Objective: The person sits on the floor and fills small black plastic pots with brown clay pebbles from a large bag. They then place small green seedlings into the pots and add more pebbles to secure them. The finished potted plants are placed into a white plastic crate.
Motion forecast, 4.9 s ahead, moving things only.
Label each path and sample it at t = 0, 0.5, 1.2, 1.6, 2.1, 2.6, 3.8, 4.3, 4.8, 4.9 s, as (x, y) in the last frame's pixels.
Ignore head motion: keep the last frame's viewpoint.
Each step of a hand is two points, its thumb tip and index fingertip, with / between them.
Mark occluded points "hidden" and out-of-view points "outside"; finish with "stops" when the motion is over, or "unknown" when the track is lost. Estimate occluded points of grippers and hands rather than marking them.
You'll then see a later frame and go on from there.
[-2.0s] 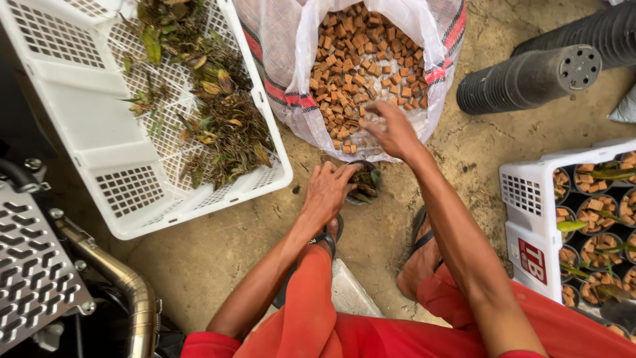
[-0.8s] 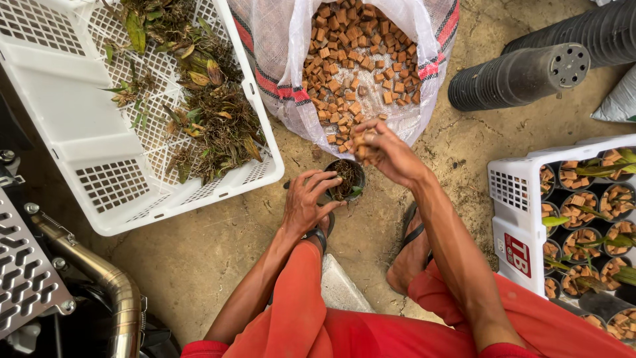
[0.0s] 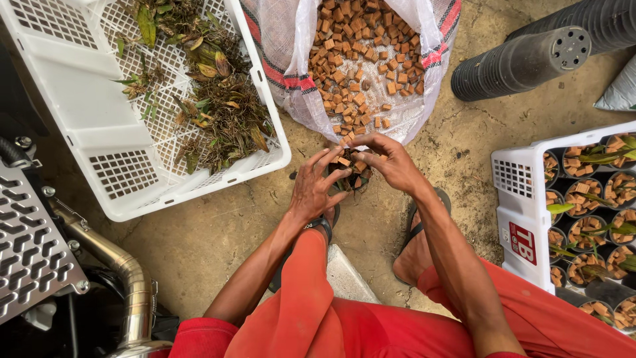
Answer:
small black pot with seedling: (349, 170) (344, 174) (351, 167) (344, 163) (343, 163) (340, 161) (334, 170) (336, 174) (283, 207) (281, 209)
handful of brown clay pebbles: hidden hidden (354, 120) (364, 109) (349, 153) (344, 143) hidden hidden hidden hidden
left hand: (345, 199)/(347, 175) (347, 195)/(342, 169) (341, 189)/(328, 155) (328, 185)/(335, 149) (344, 186)/(339, 166) (325, 144)/(322, 142) (315, 163)/(306, 161) (318, 184)/(313, 169) (262, 216)/(262, 205) (260, 218)/(260, 207)
right hand: (357, 158)/(351, 148) (362, 171)/(357, 164) (353, 144)/(344, 118) (357, 131)/(357, 121) (356, 161)/(339, 156) (349, 145)/(360, 135) (342, 157)/(361, 149) (396, 170)/(407, 162) (327, 169)/(325, 158) (329, 158)/(320, 145)

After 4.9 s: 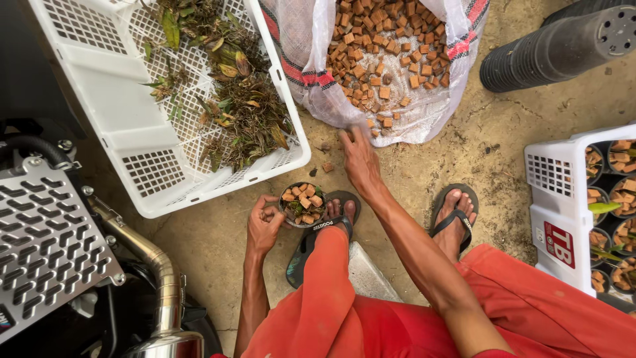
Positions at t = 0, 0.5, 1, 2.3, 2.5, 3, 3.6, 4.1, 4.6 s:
small black pot with seedling: (302, 204) (303, 193) (334, 172) (342, 170) (345, 165) (341, 167) (346, 170) stops
left hand: (282, 213)/(281, 202) (285, 205)/(281, 195) (317, 170)/(309, 167) (324, 168)/(319, 165) (336, 177)/(324, 173) (349, 157)/(334, 150) (346, 161)/(342, 154) (345, 164)/(340, 156) (334, 166)/(325, 154)
right hand: (348, 151)/(339, 139) (345, 167)/(331, 158) (343, 162)/(338, 152) (365, 146)/(373, 147) (372, 156)/(381, 156) (349, 177)/(356, 177) (367, 161)/(366, 158) (357, 158)/(369, 155) (371, 140)/(369, 133)

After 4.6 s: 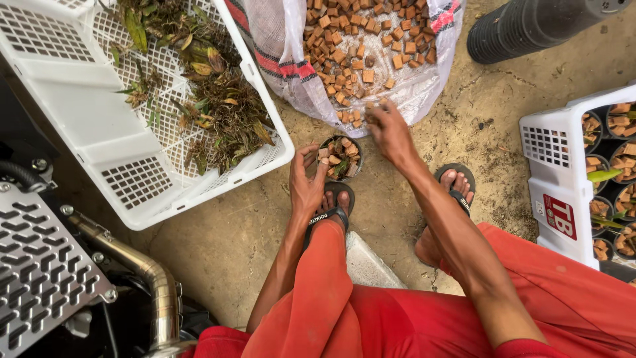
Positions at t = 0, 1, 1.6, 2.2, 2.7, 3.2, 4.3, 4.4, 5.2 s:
small black pot with seedling: (340, 157) (339, 152) (382, 149) outside outside outside stops
short stack of empty black pots: (576, 10) (576, 10) (576, 10) (576, 10) (576, 10) (576, 10) outside outside (430, 136)
left hand: (326, 157)/(316, 145) (321, 155)/(314, 144) (352, 152)/(356, 145) (402, 187)/(401, 179) (400, 187)/(397, 181) (426, 206)/(424, 197) (423, 154)/(421, 144) (435, 146)/(435, 134) (437, 143)/(421, 136)
right hand: (363, 126)/(361, 119) (353, 152)/(368, 147) (419, 146)/(417, 139) outside outside outside outside outside (446, 159)/(465, 137)

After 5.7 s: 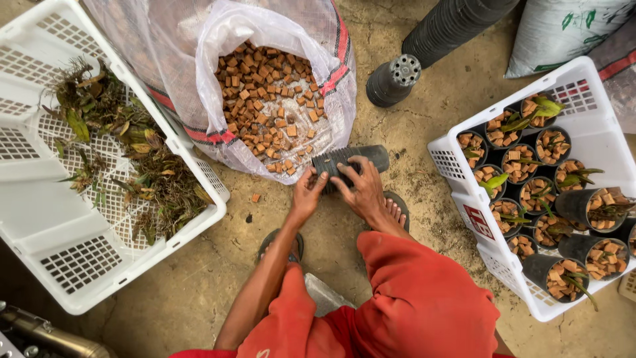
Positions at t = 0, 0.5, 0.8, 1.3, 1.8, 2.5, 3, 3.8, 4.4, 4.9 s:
left hand: (323, 174)/(323, 180) (310, 181)/(309, 191) (327, 177)/(327, 179) (321, 184)/(322, 190) (327, 178)/(327, 179) (327, 179)/(325, 183) (333, 173)/(332, 177) (342, 173)/(335, 177) (338, 175)/(331, 177) (348, 172)/(344, 173)
right hand: (331, 185)/(339, 167) (332, 186)/(343, 165) (333, 185)/(339, 168) (332, 186)/(341, 167) (337, 183)/(342, 169) (344, 177)/(347, 165) (348, 174)/(349, 165) (349, 177)/(351, 161) (351, 179)/(350, 161) (357, 177)/(355, 162)

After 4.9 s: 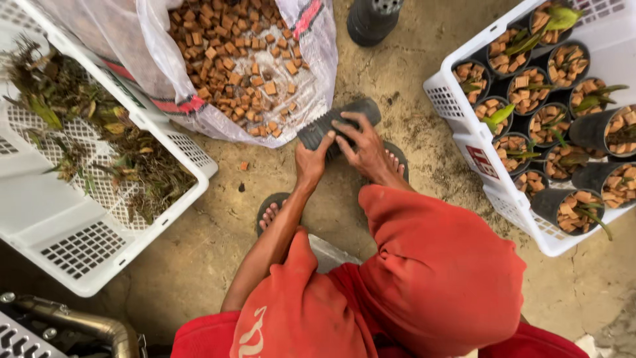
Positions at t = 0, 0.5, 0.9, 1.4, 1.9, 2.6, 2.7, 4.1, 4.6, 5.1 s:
left hand: (331, 134)/(329, 136) (319, 138)/(315, 142) (339, 127)/(334, 131) (337, 129)/(331, 129) (342, 127)/(323, 136) (317, 146)/(305, 148) (329, 133)/(318, 142) (331, 130)/(297, 145) (328, 134)/(286, 113) (332, 137)/(316, 119)
right hand: (339, 141)/(335, 124) (347, 129)/(342, 114) (343, 134)/(342, 113) (348, 131)/(345, 113) (350, 133)/(347, 116) (350, 130)/(348, 112) (352, 129)/(354, 109) (338, 134)/(341, 112) (335, 140)/(339, 118) (336, 143)/(342, 117)

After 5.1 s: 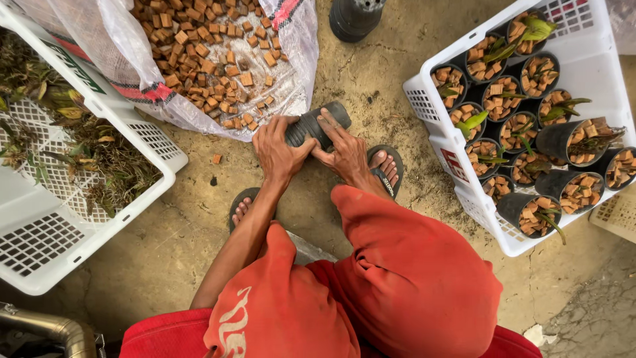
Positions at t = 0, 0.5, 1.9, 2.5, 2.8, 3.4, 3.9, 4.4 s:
short stack of empty black pots: (308, 128) (306, 138) (331, 142) (314, 145) (308, 144) stops
left hand: (312, 139)/(295, 121) (308, 143)/(295, 122) (319, 171)/(306, 128) (315, 167)/(302, 122) (312, 164)/(297, 128) (320, 163)/(306, 125) (322, 161)/(306, 114) (307, 146)/(288, 113)
right hand: (315, 145)/(321, 119) (319, 149)/(324, 124) (369, 142)/(346, 111) (329, 168)/(318, 126) (334, 160)/(319, 126) (315, 150)/(318, 127) (321, 144)/(323, 122) (331, 145)/(339, 125)

